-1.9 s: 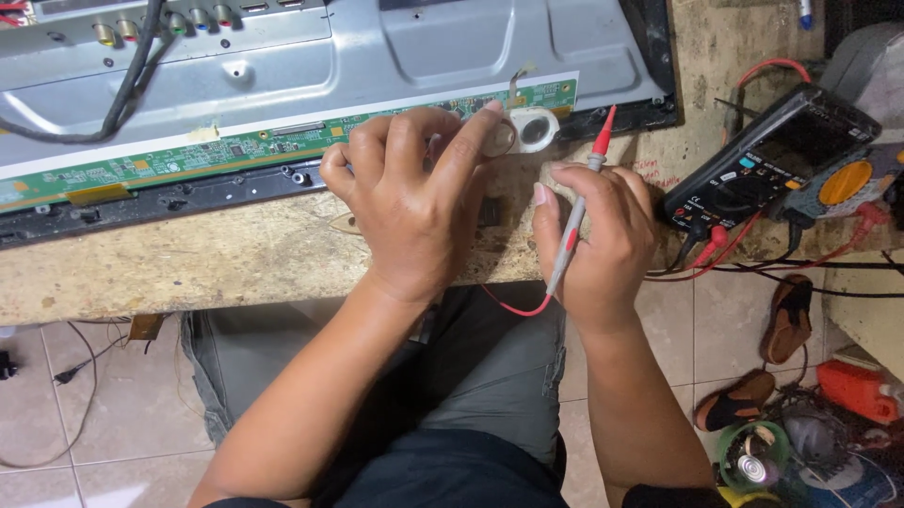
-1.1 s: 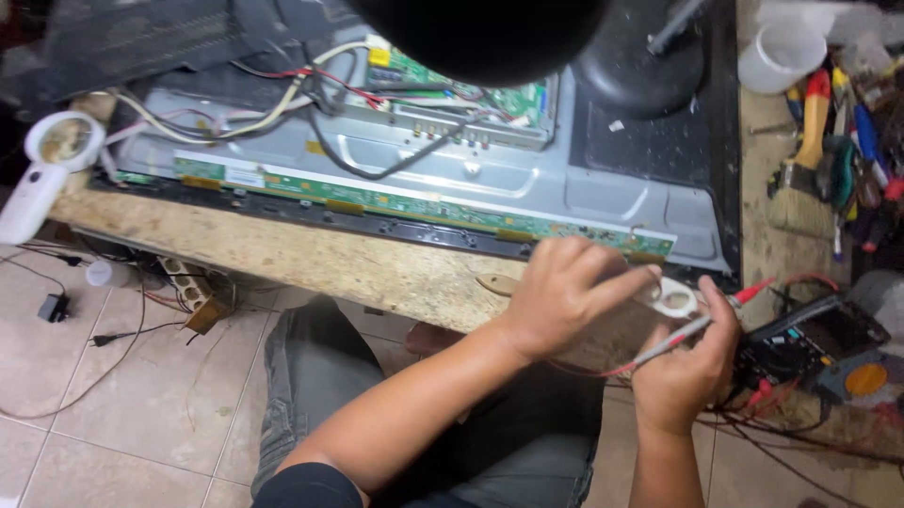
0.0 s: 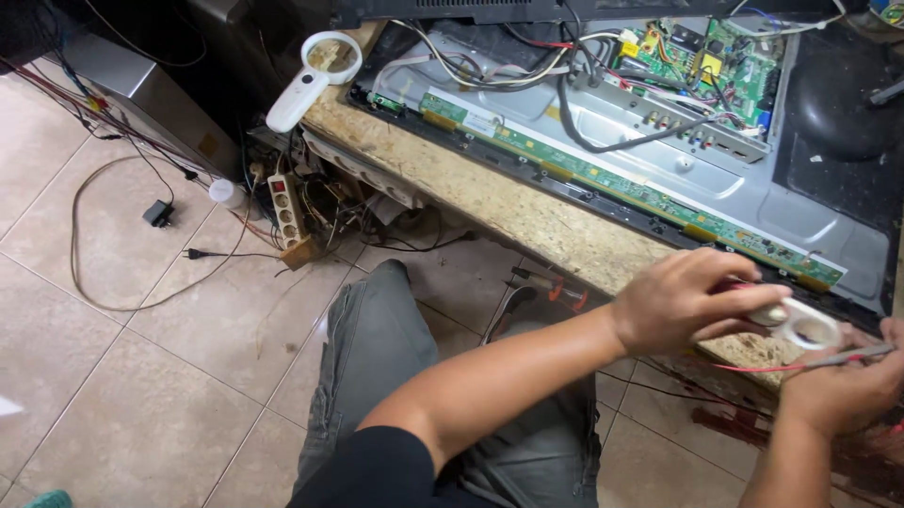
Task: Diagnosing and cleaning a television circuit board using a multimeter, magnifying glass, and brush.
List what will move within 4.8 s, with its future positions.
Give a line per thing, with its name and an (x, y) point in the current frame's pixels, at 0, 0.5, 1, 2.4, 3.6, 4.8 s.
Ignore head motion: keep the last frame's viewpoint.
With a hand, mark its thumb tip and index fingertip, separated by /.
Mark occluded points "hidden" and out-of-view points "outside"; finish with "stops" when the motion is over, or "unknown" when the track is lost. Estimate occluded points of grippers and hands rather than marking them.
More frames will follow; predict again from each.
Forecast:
red and white folding loupe: (785, 319) (420, 181) (428, 181) (443, 172) (442, 166) (451, 164)
red and grey multimeter probe: (855, 354) (864, 385) (872, 408) (851, 358) (850, 352) (866, 351)
left hand: (749, 324)/(773, 289) (430, 195)/(413, 161) (433, 192)/(418, 164) (452, 185)/(428, 156) (455, 177)/(428, 152) (463, 175)/(438, 152)
right hand: (849, 332)/(886, 323) (870, 373)/(869, 352) (874, 367)/(854, 371) (839, 332)/(867, 316) (838, 324)/(862, 312) (849, 324)/(878, 312)

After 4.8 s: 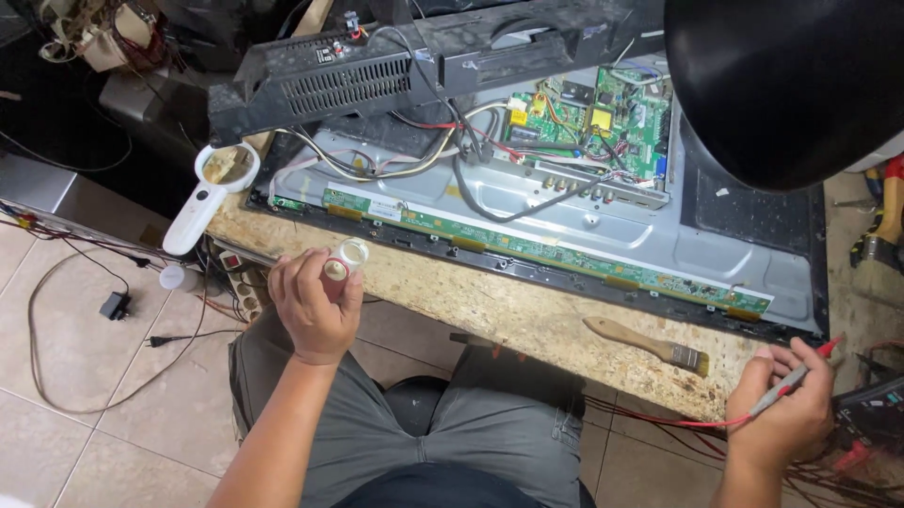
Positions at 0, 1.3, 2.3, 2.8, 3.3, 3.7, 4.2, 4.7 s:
red and white folding loupe: (342, 265) (342, 271) (338, 267) (340, 269) (345, 271) (348, 273) (465, 305) (569, 301)
red and grey multimeter probe: (788, 382) outside outside outside (887, 333) (864, 343) (837, 355) (837, 355)
small wooden-handled brush: (648, 344) (648, 344) (648, 344) (648, 344) (648, 344) (648, 344) (637, 336) (741, 356)
right hand: (769, 356)/(793, 341) (899, 388)/outside outside/(901, 322) (901, 353)/outside (900, 357)/(892, 313) (852, 352)/(849, 339) (667, 359)/(671, 334) (747, 363)/(757, 358)

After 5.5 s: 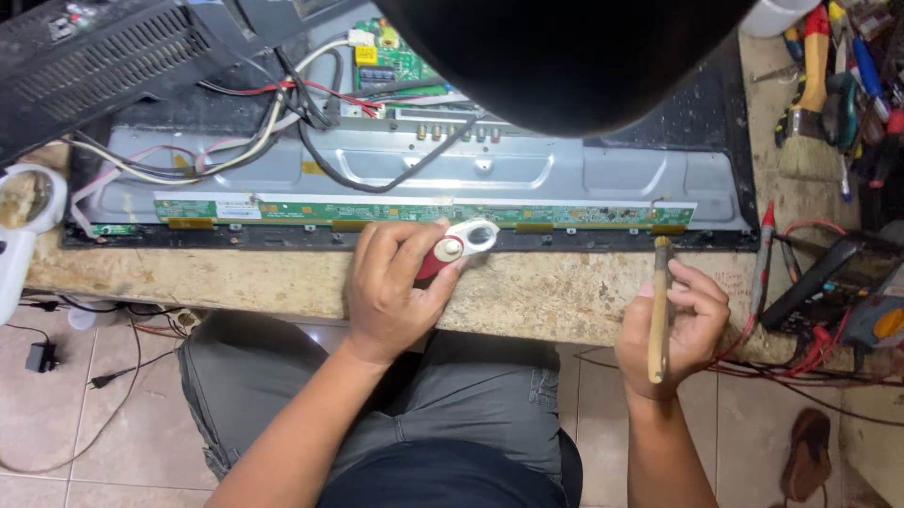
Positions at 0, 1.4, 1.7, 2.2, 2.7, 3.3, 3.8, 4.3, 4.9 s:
red and white folding loupe: (452, 247) (447, 247) (428, 238) (431, 239) (433, 241) stops
left hand: (457, 252)/(442, 224) (457, 257)/(437, 229) (446, 246)/(418, 217) (447, 248)/(422, 218) (449, 251)/(424, 220) stops

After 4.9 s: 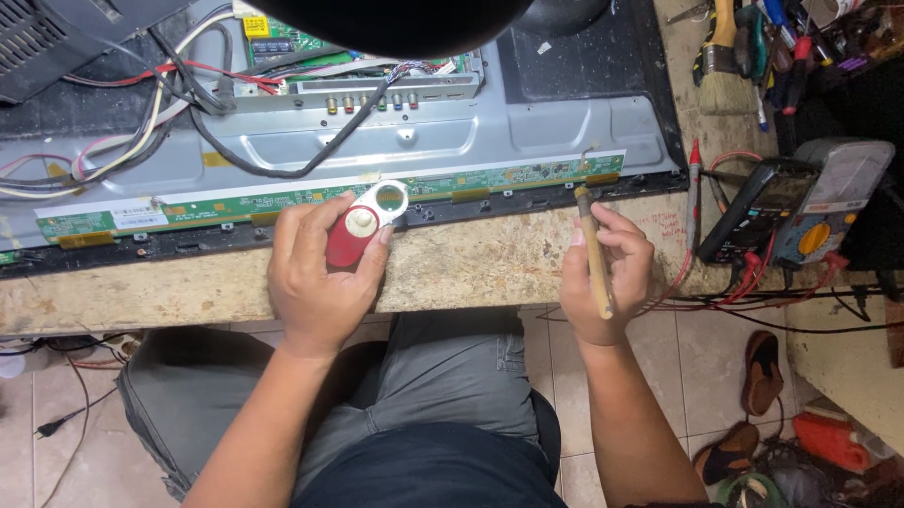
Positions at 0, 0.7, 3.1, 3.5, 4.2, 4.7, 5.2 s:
red and white folding loupe: (363, 222) (364, 226) hidden hidden hidden (417, 262) (431, 267)

